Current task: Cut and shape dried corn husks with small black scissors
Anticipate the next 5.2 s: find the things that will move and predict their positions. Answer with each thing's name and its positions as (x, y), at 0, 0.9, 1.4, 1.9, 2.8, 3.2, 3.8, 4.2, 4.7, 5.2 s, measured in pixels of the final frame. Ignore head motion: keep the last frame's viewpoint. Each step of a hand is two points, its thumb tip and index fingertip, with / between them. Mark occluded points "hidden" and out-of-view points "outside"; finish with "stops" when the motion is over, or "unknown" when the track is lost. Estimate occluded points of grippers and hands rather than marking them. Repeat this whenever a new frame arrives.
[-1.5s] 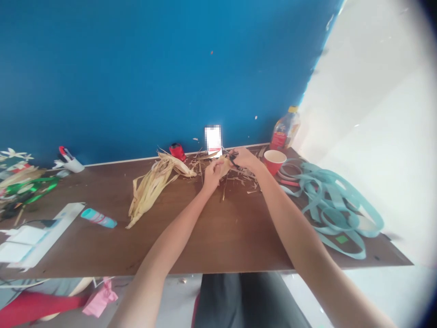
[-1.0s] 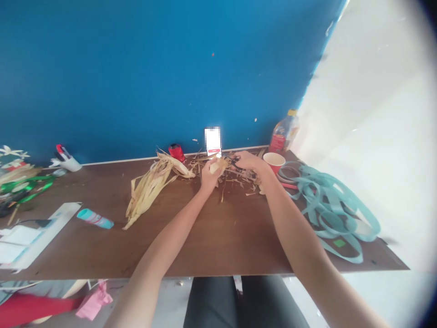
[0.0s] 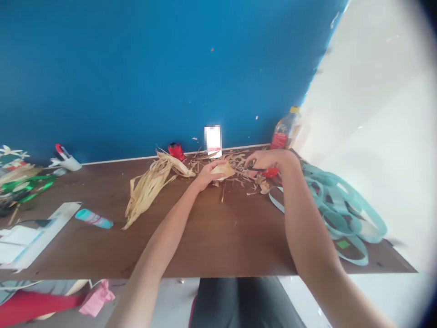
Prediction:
small black scissors: (251, 168) (249, 174) (247, 169) (241, 164) (230, 164) (226, 166) (226, 165) (231, 163) (239, 156) (239, 150)
short dried corn husk piece: (223, 170) (223, 174) (223, 169) (220, 164) (213, 163) (212, 162) (213, 163) (217, 162) (220, 164) (223, 164)
left hand: (225, 175)/(226, 162) (225, 179)/(229, 166) (224, 173)/(225, 160) (223, 170)/(222, 156) (218, 165)/(212, 154) (217, 163)/(210, 154) (219, 165)/(211, 155) (220, 166)/(215, 156) (222, 170)/(219, 158) (224, 167)/(221, 161)
right hand: (253, 177)/(246, 169) (247, 184)/(242, 178) (248, 176)/(238, 172) (247, 171)/(237, 169) (236, 171)/(231, 173) (231, 173)/(227, 174) (229, 173)/(226, 174) (231, 170)/(229, 170) (237, 163)/(235, 163) (234, 157)/(234, 153)

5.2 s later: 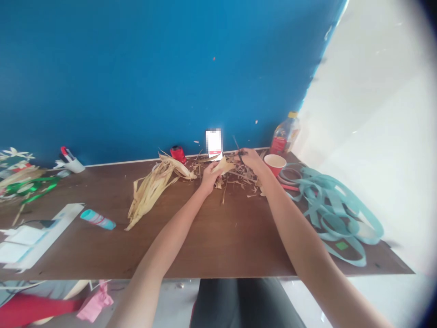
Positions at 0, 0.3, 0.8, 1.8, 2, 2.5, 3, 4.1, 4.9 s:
small black scissors: (240, 152) (240, 161) (243, 165) (247, 168) (250, 171) (250, 172) (249, 171) (245, 169) (241, 167)
left hand: (224, 169)/(222, 163) (221, 165)/(219, 164) (220, 164)/(217, 164) (209, 161)/(211, 168) (213, 162)/(215, 170) (216, 163)/(218, 170) (217, 163)/(215, 168) (219, 164)/(216, 167) (216, 161)/(213, 166)
right hand: (235, 159)/(234, 155) (241, 172)/(234, 163) (246, 174)/(238, 170) (248, 177)/(244, 174) (251, 179)/(246, 175) (249, 184)/(246, 180) (251, 181)/(245, 178) (245, 181)/(241, 179) (239, 176)/(235, 174)

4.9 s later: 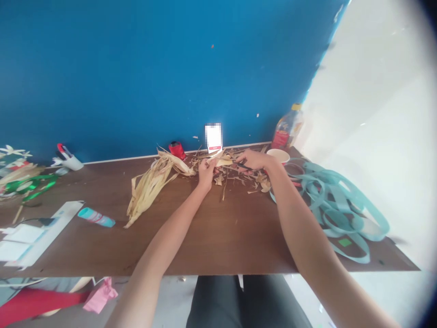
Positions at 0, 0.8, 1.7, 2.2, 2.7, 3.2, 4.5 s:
small black scissors: (241, 163) (237, 148) (234, 155) (233, 155) (229, 158) (231, 158) (232, 152)
left hand: (215, 158)/(213, 162) (213, 158)/(211, 162) (217, 160)/(215, 162) (217, 161)/(215, 161) (216, 161)/(211, 159) (223, 163)/(216, 155) (225, 164)/(224, 160)
right hand: (240, 172)/(236, 170) (231, 156)/(232, 151) (229, 160)/(229, 155) (225, 159)/(225, 152) (225, 167)/(222, 160) (227, 165)/(225, 158) (229, 158)/(229, 149)

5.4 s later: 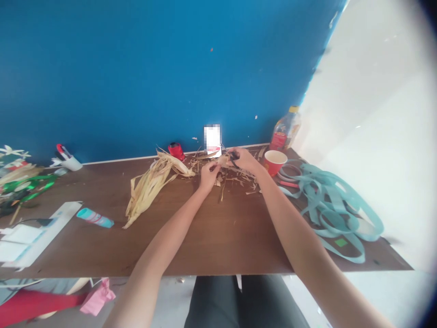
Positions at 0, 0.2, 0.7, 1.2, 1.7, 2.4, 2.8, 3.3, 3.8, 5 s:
right hand: (227, 164)/(227, 153) (228, 166)/(229, 157) (226, 166)/(225, 158) (226, 164)/(225, 156) (227, 164)/(225, 155) (226, 167)/(221, 157) (227, 169)/(219, 160) (227, 167)/(221, 159) (231, 166)/(224, 158) (228, 170)/(221, 163)

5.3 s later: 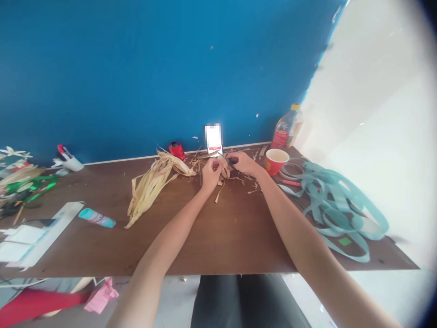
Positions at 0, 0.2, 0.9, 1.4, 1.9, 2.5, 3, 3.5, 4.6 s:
small black scissors: (229, 161) (229, 161) (230, 158) (230, 159) (230, 158) (234, 149) (233, 151) hidden (243, 149)
left hand: (221, 165)/(220, 163) (221, 165)/(220, 163) (221, 166)/(220, 160) (221, 166)/(220, 160) (221, 164)/(220, 160) (215, 164)/(217, 160) (215, 163)/(214, 160) (219, 165)/(223, 161) (206, 161)/(208, 159)
right hand: (229, 169)/(221, 162) (230, 167)/(221, 161) (229, 165)/(224, 158) (227, 165)/(224, 157) (228, 165)/(224, 156) (234, 157)/(231, 150) (229, 159)/(228, 151) unknown

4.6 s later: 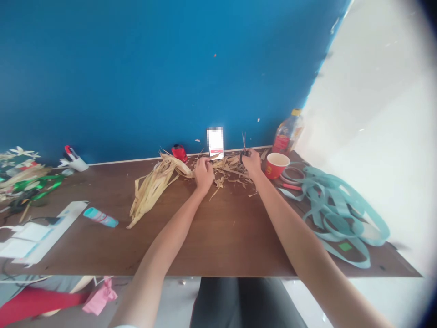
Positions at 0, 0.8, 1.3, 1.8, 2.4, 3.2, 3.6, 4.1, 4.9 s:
small black scissors: (245, 152) (243, 152) (241, 152) (240, 152) (223, 164) (218, 161) (222, 156) (220, 165) (224, 168)
long forked dried corn husk: (180, 165) (178, 141) (218, 160) (201, 138) (199, 144) (207, 145) (214, 149) (211, 150) (207, 149)
left hand: (208, 163)/(210, 161) (191, 167)/(182, 155) (205, 168)/(208, 162) (194, 160)/(197, 162) (195, 163)/(194, 161) (197, 159)/(199, 161) (207, 160)/(206, 161) (203, 161)/(204, 162) (204, 166)/(207, 160)

